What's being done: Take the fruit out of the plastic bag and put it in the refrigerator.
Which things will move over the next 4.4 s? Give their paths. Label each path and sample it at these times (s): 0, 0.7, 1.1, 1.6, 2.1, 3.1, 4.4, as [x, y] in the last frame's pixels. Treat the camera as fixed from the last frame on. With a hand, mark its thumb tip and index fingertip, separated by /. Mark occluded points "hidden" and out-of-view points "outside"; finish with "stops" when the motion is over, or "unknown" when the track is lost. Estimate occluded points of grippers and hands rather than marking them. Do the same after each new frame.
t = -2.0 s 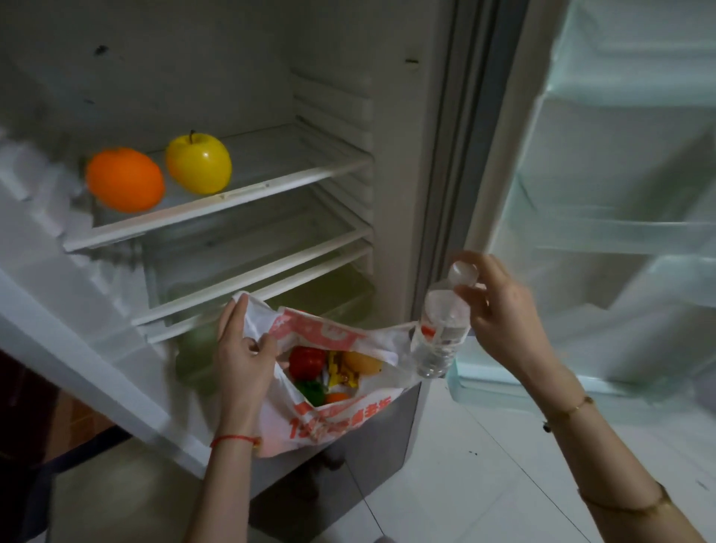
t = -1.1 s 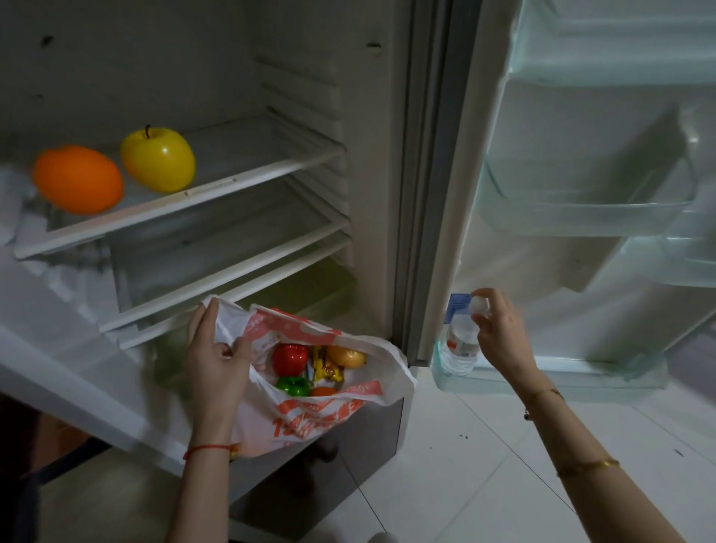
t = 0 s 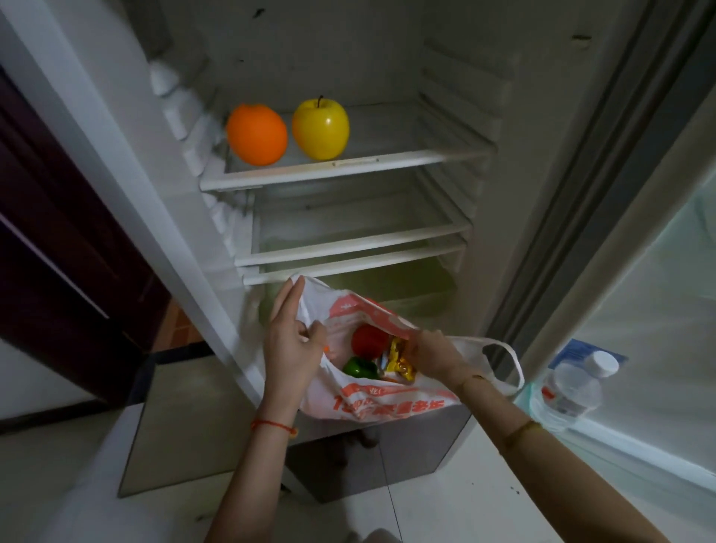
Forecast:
white plastic bag with red print: [375, 367] [376, 350] [380, 355] [353, 354] [362, 350] [371, 348] [369, 347]
yellowish potato: [415, 351] [403, 339] [351, 264] [270, 210] [271, 222] stops
red bell pepper: [369, 341] [369, 341] [369, 341] [369, 341] [369, 341] [362, 338] [316, 213]
left hand: [316, 322]/[303, 275] [310, 320]/[291, 274] [312, 317]/[296, 271] [307, 316]/[290, 272] [304, 315]/[287, 271] [306, 324]/[289, 282] [303, 314]/[285, 269]
right hand: [406, 343]/[406, 349] [402, 335]/[400, 330] [344, 263]/[352, 242] [252, 225]/[283, 194] [310, 224]/[313, 228] [355, 334]/[360, 321] [312, 240]/[327, 206]

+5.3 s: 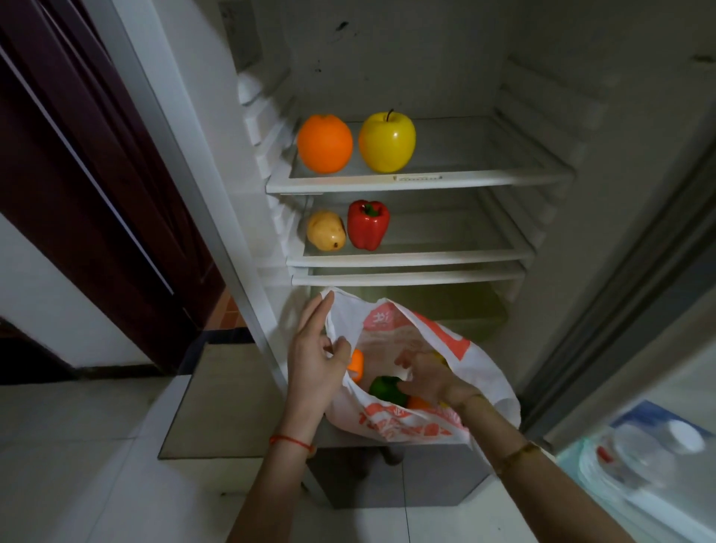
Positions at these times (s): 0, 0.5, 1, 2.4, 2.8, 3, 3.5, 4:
green bell pepper: [388, 391] [380, 392] [399, 320] [410, 224] stops
orange: [422, 404] [422, 404] [422, 404] [422, 404] [422, 404] [422, 404] [399, 384] [419, 306]
left hand: [345, 338]/[333, 291] [339, 352]/[331, 305] [344, 337]/[336, 288] [337, 330]/[329, 282] [331, 349]/[324, 301] [337, 362]/[329, 312] [345, 353]/[337, 306] [356, 329]/[350, 283]
right hand: [395, 379]/[394, 359] [373, 408]/[380, 365] [403, 346]/[413, 307] [423, 249]/[451, 219] [384, 367]/[384, 366] [391, 389]/[404, 370] [398, 396]/[403, 356] [416, 330]/[423, 283]

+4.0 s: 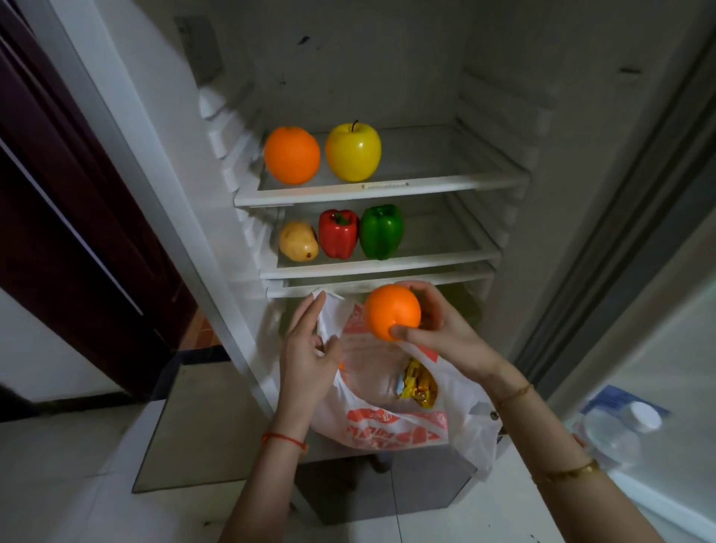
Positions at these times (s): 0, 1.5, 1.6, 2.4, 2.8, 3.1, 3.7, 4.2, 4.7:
white plastic bag with red print: [397, 392] [397, 382] [397, 383] [400, 381] [393, 375] [397, 373] [404, 376] stops
orange: [393, 311] [414, 143] stops
orange: [333, 376] [333, 376] [333, 376] [333, 376] [332, 371] [337, 366] [414, 272] [475, 130] [462, 134]
left hand: [334, 338]/[325, 292] [334, 327]/[324, 279] [333, 329]/[323, 280] [315, 355]/[305, 306] [312, 360]/[299, 316] [317, 356]/[305, 309] [344, 328]/[337, 281] [345, 321]/[337, 274] [330, 329]/[321, 281]
right hand: [393, 335]/[397, 288] [400, 168]/[437, 102] [397, 172]/[439, 98] [346, 381]/[342, 350] [317, 389]/[332, 352] [323, 383]/[337, 354] [399, 298]/[417, 255] [452, 148]/[492, 105] [457, 172]/[486, 155]

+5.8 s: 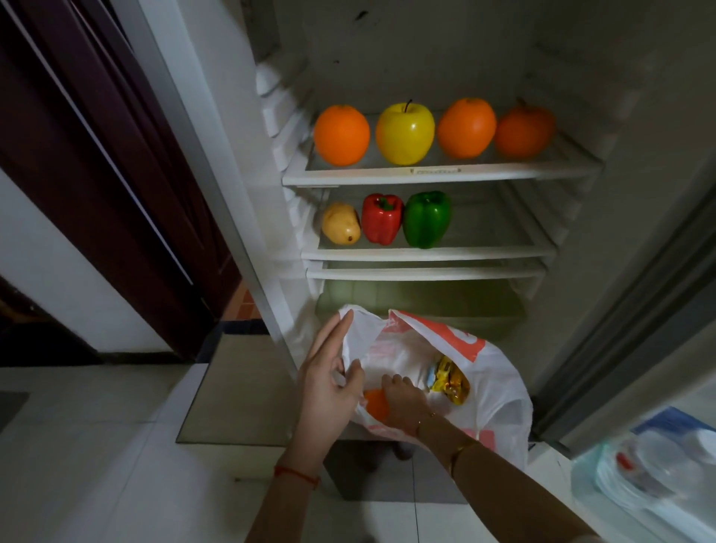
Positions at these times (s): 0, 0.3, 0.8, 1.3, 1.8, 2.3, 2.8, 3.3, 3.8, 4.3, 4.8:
white plastic bag with red print: [434, 383] [444, 379] [441, 376] [443, 371] [440, 369] [441, 372] [444, 387] [442, 382] [439, 369] [439, 370] [453, 390]
orange: [377, 404] [387, 381] [485, 257] [540, 137] [531, 128] stops
yellow and blue wrapped candies: [434, 377] [434, 377] [434, 377] [434, 377] [434, 377] [434, 377] [434, 377] [432, 368] [431, 359] [430, 351] [552, 375]
left hand: [356, 363]/[350, 317] [364, 349]/[356, 302] [382, 318]/[378, 269] [379, 308]/[372, 259] [370, 308]/[365, 259] [370, 324]/[365, 274] [387, 361]/[385, 311] [377, 356]/[377, 310] [384, 343]/[381, 299] [400, 335]/[396, 288] [472, 346]/[477, 290]
right hand: [375, 412]/[385, 376] [375, 397]/[390, 355] [478, 279]/[504, 229] [536, 130]/[583, 96] [526, 119]/[568, 99] [501, 232]/[511, 235] [450, 360]/[442, 359] [420, 374]/[432, 354] [429, 372]/[430, 337] [420, 367]/[432, 345] [532, 383]/[559, 372]

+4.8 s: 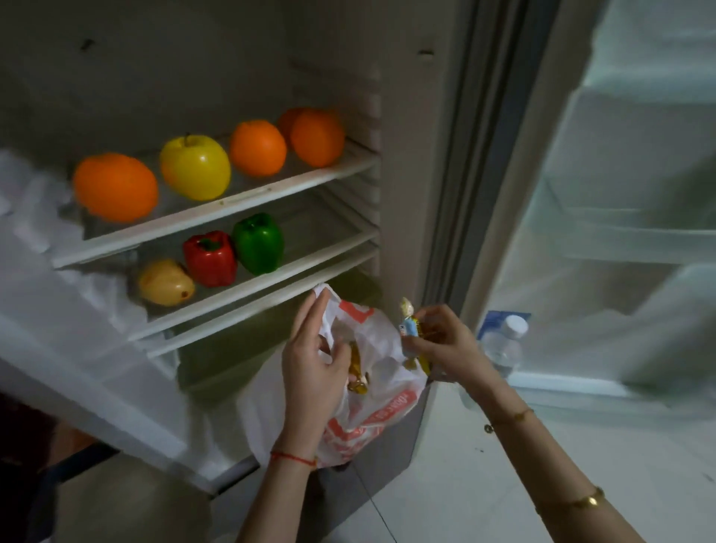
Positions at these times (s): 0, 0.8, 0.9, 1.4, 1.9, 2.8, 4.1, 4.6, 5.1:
white plastic bag with red print: [347, 386] [377, 385] [377, 387] [375, 392] [364, 390] [324, 368] [351, 385] [375, 394] [375, 390]
yellow and blue wrapped candies: [411, 330] [538, 365] [528, 368] [513, 390] stops
gold wrapped candy: [356, 367] [356, 367] [356, 367] [356, 367] [356, 367] hidden [382, 351] [562, 342] [519, 376]
left hand: [346, 339]/[328, 289] [381, 329]/[366, 284] [379, 331]/[363, 287] [356, 349]/[335, 301] [330, 362]/[302, 315] [281, 353]/[259, 309] [339, 341]/[319, 293] [370, 336]/[354, 293] [364, 340]/[345, 297]
right hand: [402, 342]/[415, 323] [524, 366]/[542, 364] [515, 371]/[532, 367] [533, 375]/[536, 370] [450, 329]/[454, 330] [337, 363]/[337, 339] [372, 349]/[391, 339] [576, 351]/[584, 340] [511, 368]/[523, 372]

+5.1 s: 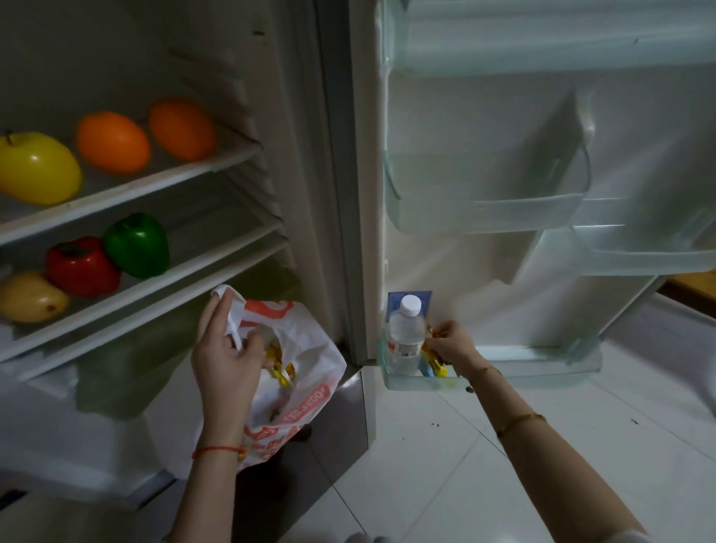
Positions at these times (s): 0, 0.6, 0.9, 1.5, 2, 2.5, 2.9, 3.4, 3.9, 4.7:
white plastic bag with red print: [268, 383] [256, 388] [247, 386] [220, 380] [214, 376] [222, 368] [228, 372] [268, 369] [282, 375] [270, 374]
yellow wrapped candy: [279, 367] [279, 367] [279, 367] [279, 367] [279, 367] [270, 367] [251, 347] [371, 309] [444, 340] [425, 364]
left hand: [256, 334]/[230, 292] [233, 349]/[203, 305] [216, 356]/[181, 313] [192, 357]/[162, 314] [191, 350]/[162, 309] [186, 347]/[156, 308] [200, 348]/[171, 304] [264, 324]/[243, 279] [276, 326]/[255, 284] [242, 346]/[215, 300]
right hand: [423, 345]/[433, 347] [444, 321]/[443, 327] [372, 305]/[375, 305] [269, 353]/[271, 342] [264, 370]/[276, 345] [271, 367]/[266, 338] [242, 360]/[256, 338] [363, 317]/[375, 310] [439, 345]/[455, 342] [415, 294]/[423, 302]

